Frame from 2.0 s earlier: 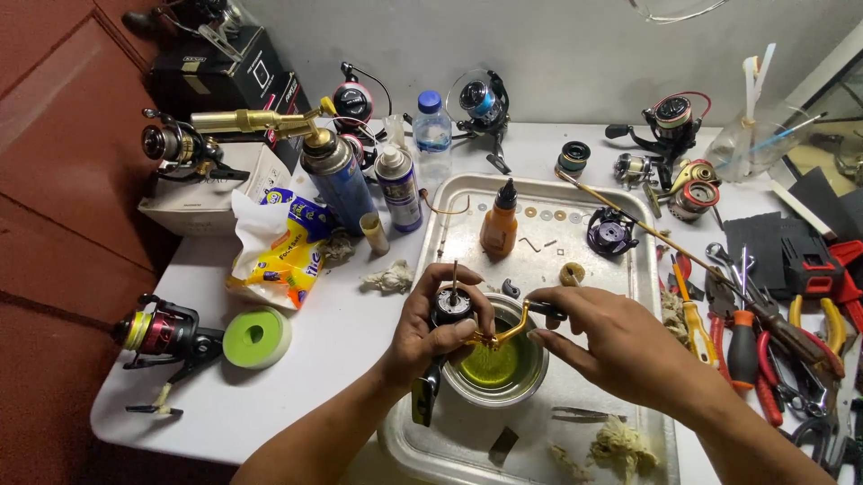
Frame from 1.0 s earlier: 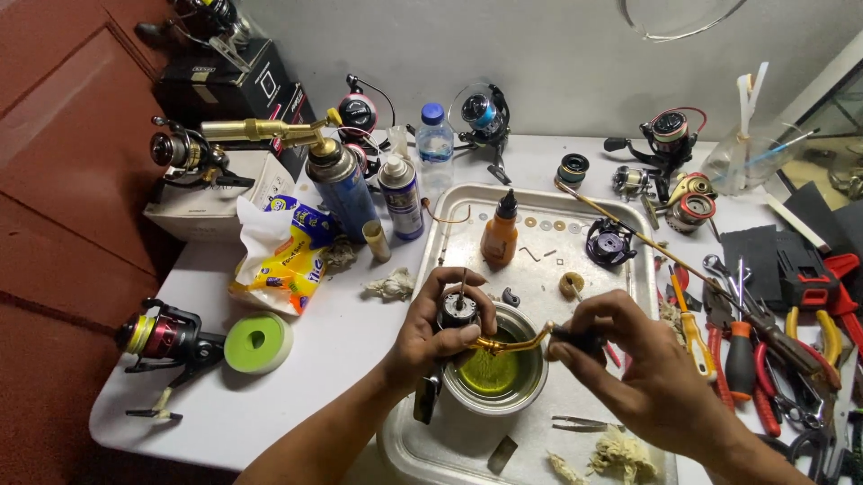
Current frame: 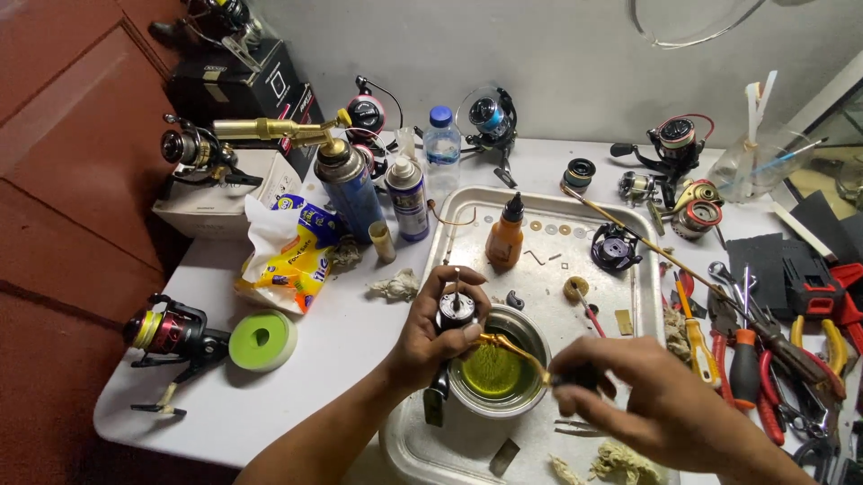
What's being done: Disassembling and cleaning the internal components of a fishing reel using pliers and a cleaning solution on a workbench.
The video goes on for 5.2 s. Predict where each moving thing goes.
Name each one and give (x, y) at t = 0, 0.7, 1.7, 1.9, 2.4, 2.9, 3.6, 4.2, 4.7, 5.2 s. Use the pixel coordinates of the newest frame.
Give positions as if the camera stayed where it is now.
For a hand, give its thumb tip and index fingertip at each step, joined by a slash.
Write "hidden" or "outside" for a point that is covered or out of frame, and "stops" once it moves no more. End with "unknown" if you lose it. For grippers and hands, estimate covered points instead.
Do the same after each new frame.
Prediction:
black fishing reel body: (453, 326) (456, 329) (456, 333) (452, 332) (431, 305) (440, 309) (451, 307) (439, 305) (426, 296) (442, 304)
gold crank handle with black knob: (531, 361) (541, 350) (546, 335) (533, 375) (663, 298) (665, 269) (599, 329) (583, 369) (601, 377) (601, 377)
left hand: (476, 330)/(479, 285) (478, 331)/(479, 283) (480, 339)/(484, 287) (476, 334)/(476, 283) (449, 306)/(453, 256) (450, 313)/(466, 262) (468, 309)/(476, 263) (444, 304)/(466, 250) (431, 296)/(452, 239) (455, 307)/(467, 256)
right hand: (556, 399)/(552, 390) (565, 378)/(559, 367) (569, 338)/(565, 318) (551, 422)/(548, 415) (724, 292)/(700, 268) (721, 265)/(693, 250) (611, 356)/(583, 339) (578, 392)/(573, 378) (536, 365)/(531, 366) (553, 334)/(546, 316)

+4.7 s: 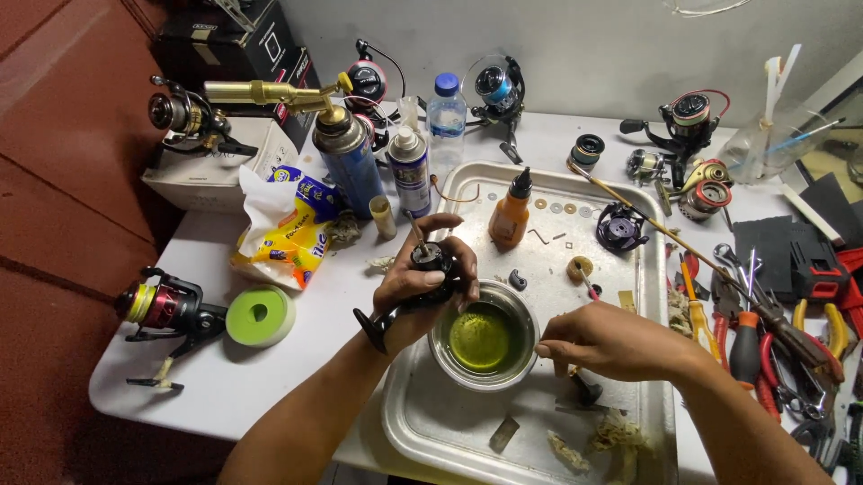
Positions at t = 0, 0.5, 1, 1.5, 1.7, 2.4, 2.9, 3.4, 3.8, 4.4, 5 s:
black fishing reel body: (429, 275) (445, 283) (427, 271) (426, 271) (433, 273) (432, 277) (472, 306) (476, 289) (474, 285) (458, 284) (445, 280)
left hand: (435, 275)/(457, 216) (459, 286)/(471, 234) (432, 276)/(443, 216) (429, 272)/(444, 211) (433, 277)/(452, 214) (437, 280)/(459, 220) (496, 313)/(471, 282) (482, 296)/(489, 276) (493, 300)/(486, 264) (484, 292)/(453, 268) (439, 248)/(468, 248)
right hand: (538, 346)/(532, 346) (557, 316)/(549, 297) (624, 263)/(647, 245) (628, 254)/(659, 222) (640, 239)/(666, 211) (670, 246)/(687, 228) stops

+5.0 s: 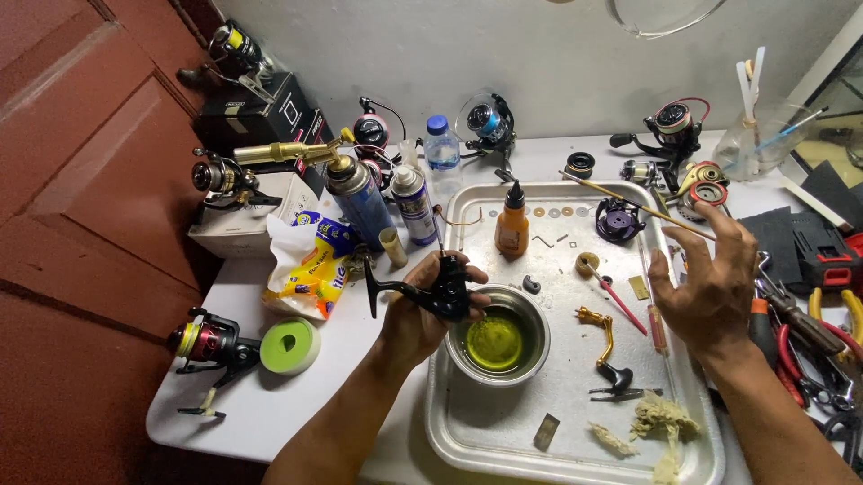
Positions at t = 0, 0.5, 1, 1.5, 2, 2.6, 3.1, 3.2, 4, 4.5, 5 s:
black fishing reel body: (442, 292) (481, 304) (540, 306) (535, 316) (540, 329) (542, 328) (533, 315) (534, 318) (537, 328) (534, 345) (536, 334)
left hand: (433, 263)/(462, 262) (513, 299)/(475, 277) (510, 315)/(491, 275) (521, 327)/(521, 292) (524, 347)/(528, 305) (514, 324)/(524, 319) (516, 326)/(518, 301) (514, 330)/(518, 309) (522, 342)/(525, 301) (528, 340)/(530, 302) (530, 344)/(533, 300)
right hand: (658, 250)/(672, 231) (576, 346)/(564, 328) (613, 307)/(589, 330) (615, 312)/(587, 328) (611, 321)/(592, 331) (618, 314)/(591, 328) (604, 325)/(581, 332) (605, 332)/(585, 339) (611, 321)/(581, 327) (599, 338)/(603, 382) (601, 331)/(579, 354)

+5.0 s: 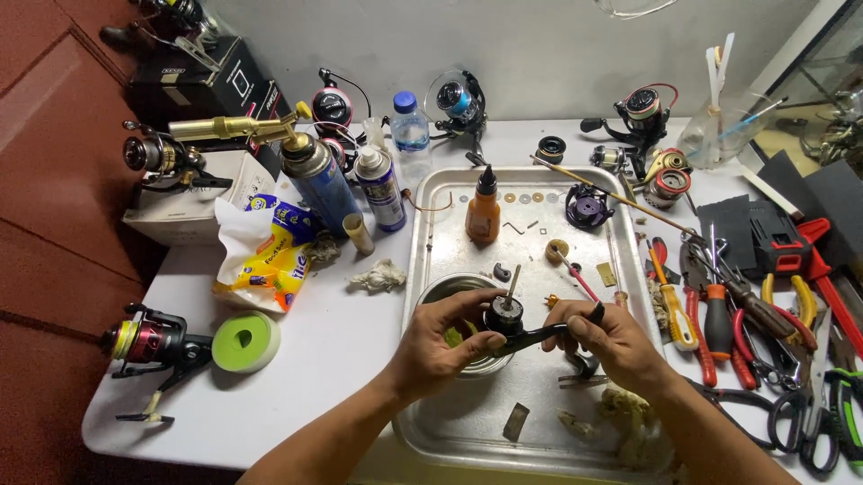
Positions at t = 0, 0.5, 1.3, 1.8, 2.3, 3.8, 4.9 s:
black fishing reel body: (506, 327) (510, 320) (513, 331) (506, 340) (503, 326) (482, 304) (488, 316)
left hand: (500, 339)/(503, 292) (502, 345)/(510, 299) (505, 349)/(510, 298) (493, 334)/(505, 295) (491, 332)/(503, 289) (485, 331)/(476, 295) (492, 345)/(484, 297)
right hand: (571, 323)/(548, 345) (567, 327)/(550, 337) (568, 334)/(545, 354) (558, 371)/(533, 380) (561, 344)/(533, 360) (558, 321)/(566, 268) (570, 319)/(558, 302)

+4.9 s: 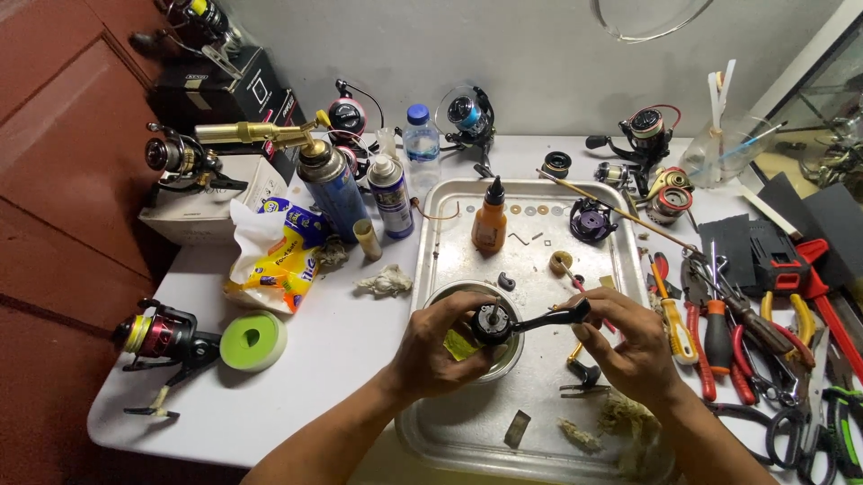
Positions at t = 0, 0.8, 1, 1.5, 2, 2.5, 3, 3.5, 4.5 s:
black fishing reel body: (495, 321) (429, 258) (434, 267) (412, 270) (405, 247) (454, 263) (537, 256) (548, 237) (513, 232)
left hand: (499, 348)/(492, 301) (439, 279)/(414, 245) (450, 284)/(424, 256) (406, 268)/(405, 254) (402, 250)/(401, 238) (462, 282)/(443, 245) (550, 272)/(556, 229) (548, 259)/(545, 212) (511, 245)/(518, 206)
right hand: (575, 326)/(564, 309) (612, 287)/(629, 247) (607, 287)/(616, 257) (604, 289)/(604, 267) (632, 274)/(625, 265) (643, 268)/(641, 256) (622, 279)/(617, 244) (620, 231)/(605, 232) (577, 264)/(576, 246)

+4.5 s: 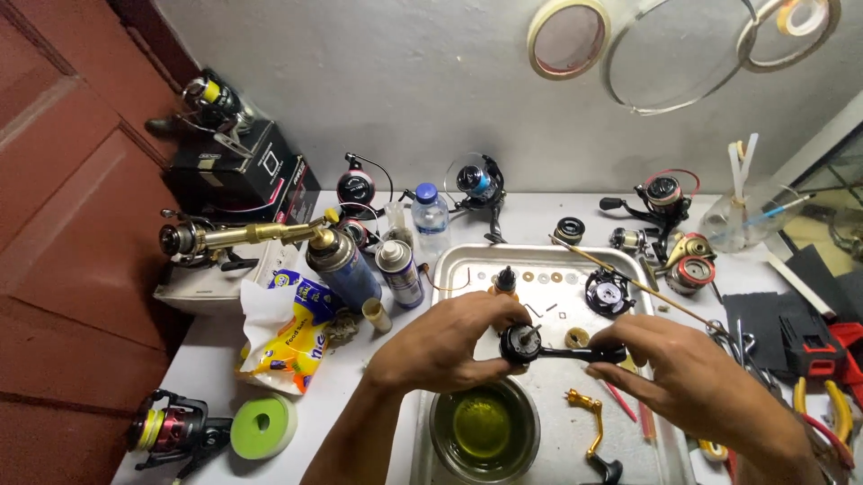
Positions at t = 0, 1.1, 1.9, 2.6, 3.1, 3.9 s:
black fishing reel body: (523, 345) (534, 346) (524, 347) (498, 329) (530, 351) (553, 360)
left hand: (521, 374)/(527, 328) (526, 359)/(548, 321) (521, 376)/(530, 320) (502, 354)/(512, 312) (534, 382)/(542, 334) (549, 343)/(552, 328)
right hand: (592, 378)/(590, 352) (598, 386)/(597, 359) (599, 386)/(592, 353) (623, 389)/(614, 357) (598, 392)/(590, 356) (610, 380)/(602, 349)

